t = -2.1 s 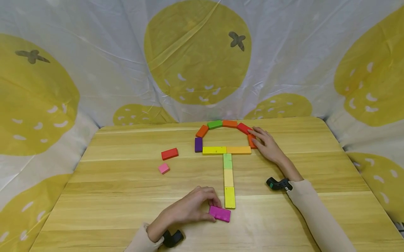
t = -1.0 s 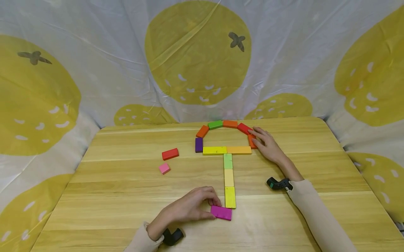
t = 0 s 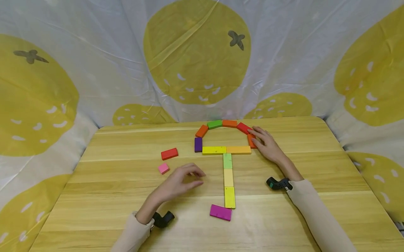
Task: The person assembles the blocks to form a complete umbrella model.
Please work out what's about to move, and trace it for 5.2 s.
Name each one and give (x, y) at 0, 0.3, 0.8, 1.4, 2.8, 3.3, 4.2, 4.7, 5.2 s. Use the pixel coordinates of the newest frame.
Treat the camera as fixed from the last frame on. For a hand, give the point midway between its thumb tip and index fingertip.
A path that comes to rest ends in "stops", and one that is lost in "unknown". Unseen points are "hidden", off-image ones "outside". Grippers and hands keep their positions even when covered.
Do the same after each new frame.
red rectangular block: (169, 154) (169, 154) (170, 153) (170, 154) (201, 203) stops
small pink square block: (163, 169) (163, 169) (163, 169) (163, 169) (163, 169) (163, 169) (164, 169) (164, 168) (172, 174)
left hand: (199, 181) (176, 154) (164, 152) (166, 155) (199, 206) (200, 204) (159, 171) (161, 171) (169, 176)

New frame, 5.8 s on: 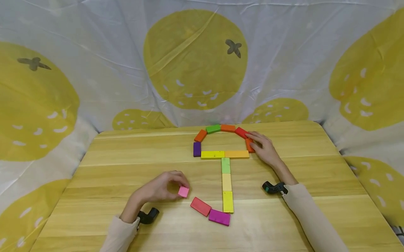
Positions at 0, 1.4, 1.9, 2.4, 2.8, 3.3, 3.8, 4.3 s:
small pink square block: (183, 192) (189, 198) stops
left hand: (181, 195) (190, 202) stops

